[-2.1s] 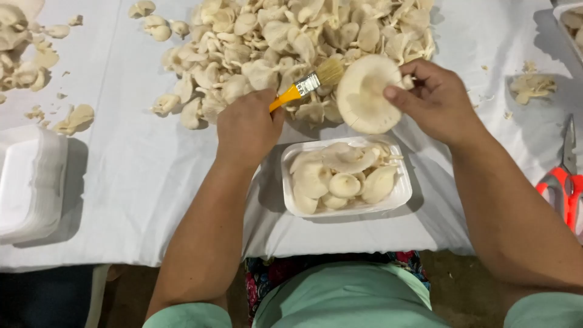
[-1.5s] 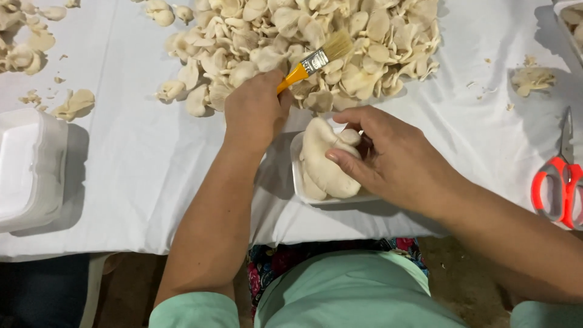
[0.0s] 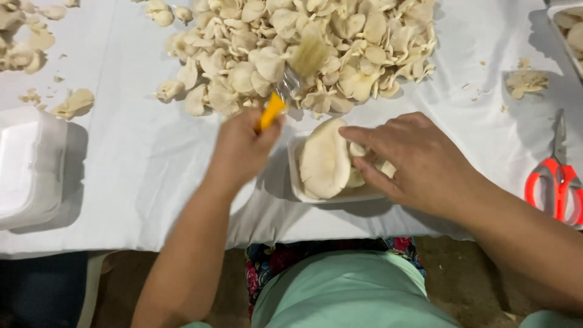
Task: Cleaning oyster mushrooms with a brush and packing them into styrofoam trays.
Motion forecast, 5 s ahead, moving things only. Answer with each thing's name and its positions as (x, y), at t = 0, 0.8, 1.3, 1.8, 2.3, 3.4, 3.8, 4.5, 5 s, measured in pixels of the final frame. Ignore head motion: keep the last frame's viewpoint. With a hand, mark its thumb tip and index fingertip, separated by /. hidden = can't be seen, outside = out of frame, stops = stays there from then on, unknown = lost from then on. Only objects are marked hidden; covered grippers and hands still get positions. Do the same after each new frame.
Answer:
yellow-handled paintbrush: (287, 87) (327, 133) (334, 135) (312, 133) (240, 83) (226, 36) (243, 44) (286, 65) (306, 85)
medium fan-shaped oyster mushroom: hidden hidden hidden hidden hidden hidden hidden (354, 37) (361, 66)
left hand: (279, 122)/(270, 142) (306, 156)/(296, 167) (311, 158)/(303, 161) (305, 151)/(276, 167) (228, 106)/(207, 133) (220, 71)/(213, 88) (232, 79)/(226, 90) (263, 93)/(257, 101) (280, 103)/(275, 107)
right hand: (357, 166)/(342, 136) (377, 147)/(375, 135) (359, 161)/(372, 156) (395, 136)/(380, 114) (422, 71)/(417, 61) outside (313, 9)/outside (372, 20)/(362, 13) (380, 66)/(375, 50)

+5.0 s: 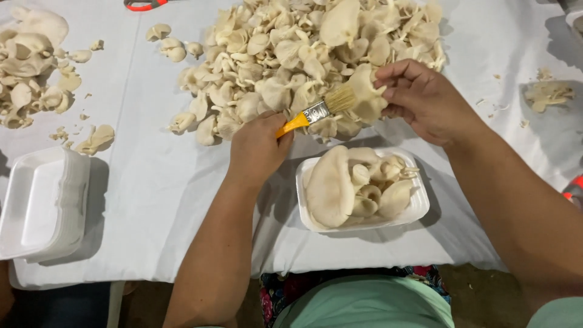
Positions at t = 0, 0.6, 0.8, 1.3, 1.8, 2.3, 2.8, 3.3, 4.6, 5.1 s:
yellow-handled paintbrush: (312, 114) (317, 120) (314, 116) (324, 123) (314, 114) (320, 115) (321, 118) (319, 115) (329, 124) (330, 124)
medium fan-shaped oyster mushroom: (366, 94) (364, 115) (374, 115) (366, 107) (376, 102) (373, 92) (371, 93) (381, 85) (375, 86) (367, 90)
left hand: (287, 133)/(283, 137) (290, 132)/(287, 129) (291, 133)/(286, 127) (301, 138)/(294, 136) (285, 132)/(286, 131) (295, 129)/(291, 125) (295, 136)/(288, 135) (294, 135)/(288, 133) (302, 141)/(298, 136) (302, 142)/(297, 138)
right hand: (386, 93)/(380, 78) (380, 106)/(370, 89) (387, 106)/(378, 86) (383, 101)/(376, 85) (396, 95)/(391, 81) (393, 95)/(391, 80) (392, 96)/(390, 82) (402, 87)/(403, 73) (396, 93)/(397, 79) (386, 102)/(388, 88)

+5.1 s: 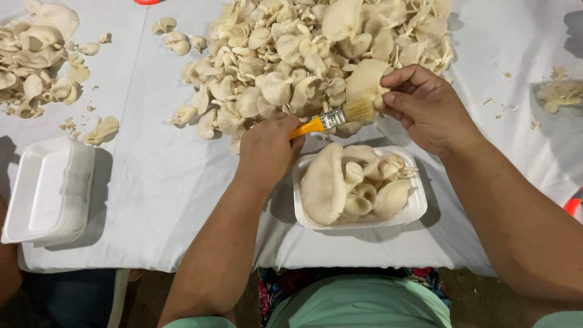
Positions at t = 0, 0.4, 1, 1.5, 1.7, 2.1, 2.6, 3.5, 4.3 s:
medium fan-shaped oyster mushroom: (368, 86) (374, 80) (364, 101) (376, 92) (386, 86) (387, 90) (369, 110) (391, 89) (366, 109)
right hand: (386, 98)/(389, 84) (396, 89)/(398, 76) (385, 100)/(381, 84) (399, 92)/(398, 79) (410, 85)/(410, 70) (410, 80)/(410, 71) (385, 101)/(377, 87) (414, 82)/(408, 67) (390, 104)/(376, 98)

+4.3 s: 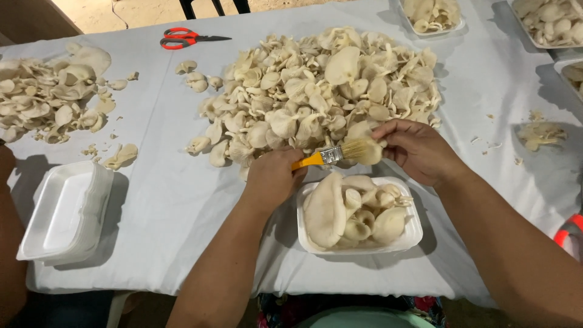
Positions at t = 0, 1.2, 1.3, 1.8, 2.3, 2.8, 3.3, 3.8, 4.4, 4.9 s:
yellow-handled paintbrush: (328, 156) (327, 154) (327, 155) (314, 143) (321, 148) (327, 153) stops
medium fan-shaped oyster mushroom: (364, 144) (363, 147) (363, 148) (382, 131) (374, 133) (365, 143) (383, 125) (369, 139) (376, 130) (384, 124)
left hand: (306, 171)/(301, 164) (304, 169)/(299, 163) (304, 171)/(300, 163) (293, 161)/(287, 159) (301, 160)/(296, 159) (307, 168)/(298, 162) stops
right hand: (386, 140)/(373, 134) (372, 144)/(371, 134) (373, 145)/(370, 134) (397, 128)/(393, 117) (385, 134)/(384, 123) (374, 141)/(371, 131) (395, 122)/(393, 110) (376, 138)/(374, 127) (386, 133)/(385, 121) (394, 124)/(394, 111)

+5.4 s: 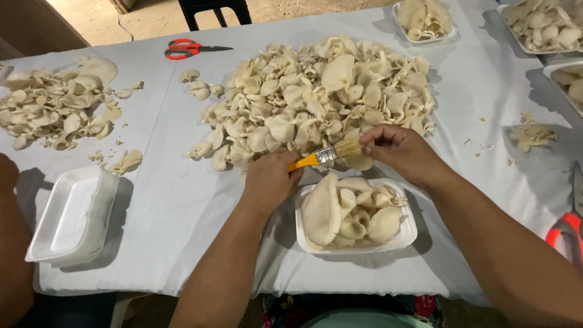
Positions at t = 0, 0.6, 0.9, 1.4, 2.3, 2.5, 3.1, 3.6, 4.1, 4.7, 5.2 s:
medium fan-shaped oyster mushroom: (358, 149) (374, 131) (380, 125) (364, 143) (376, 132) (373, 133) (361, 148) (367, 142) (379, 131) (374, 136) (363, 149)
right hand: (364, 150)/(361, 139) (393, 120)/(384, 117) (402, 113)/(392, 113) (377, 127)/(370, 131) (398, 114)/(387, 118) (395, 117)/(385, 122) (369, 133)/(365, 139) (381, 124)/(375, 129) (401, 113)/(392, 117) (394, 119)/(384, 125) (373, 131)/(367, 137)

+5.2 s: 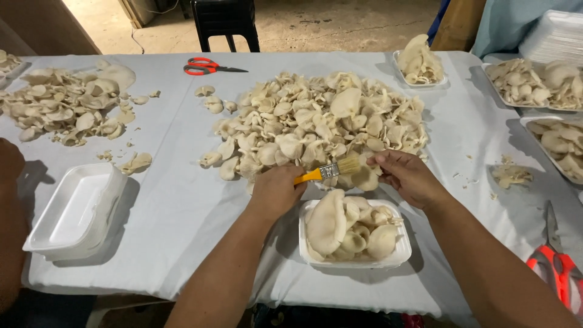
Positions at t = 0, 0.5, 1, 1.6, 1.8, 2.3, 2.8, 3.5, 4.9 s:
medium fan-shaped oyster mushroom: (365, 170) (377, 158) (381, 155) (385, 223) (381, 227) (379, 224) (384, 224) stops
small thin-stemmed oyster mushroom: hidden hidden hidden hidden hidden hidden hidden (362, 140) (372, 166)
right hand: (376, 154)/(370, 159) (396, 144)/(388, 146) (393, 148)/(391, 142) (401, 224)/(398, 216) (395, 228)/(392, 219) (391, 230)/(391, 217) (398, 225)/(400, 211) (367, 135)/(368, 132) (393, 162)/(392, 149)

